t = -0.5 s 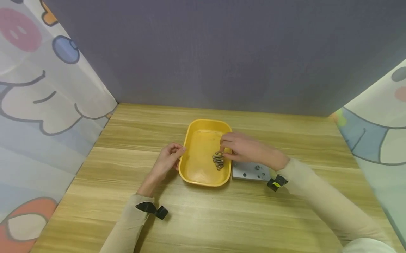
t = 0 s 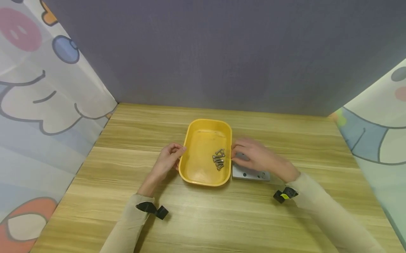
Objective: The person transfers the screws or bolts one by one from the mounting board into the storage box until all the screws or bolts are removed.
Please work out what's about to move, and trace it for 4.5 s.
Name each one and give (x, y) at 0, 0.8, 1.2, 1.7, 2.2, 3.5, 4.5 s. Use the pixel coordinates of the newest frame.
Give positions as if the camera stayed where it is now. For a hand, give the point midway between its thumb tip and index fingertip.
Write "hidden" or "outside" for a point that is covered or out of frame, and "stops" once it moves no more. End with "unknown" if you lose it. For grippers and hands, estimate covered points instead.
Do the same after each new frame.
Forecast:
right hand: (233, 161) (245, 180) (245, 181) (246, 181) (246, 180) (247, 177) (247, 171)

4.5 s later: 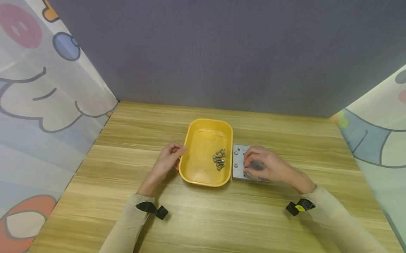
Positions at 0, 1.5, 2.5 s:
small dark metal screw: (245, 167) (232, 146) (222, 146)
right hand: (248, 172) (232, 149) (222, 148)

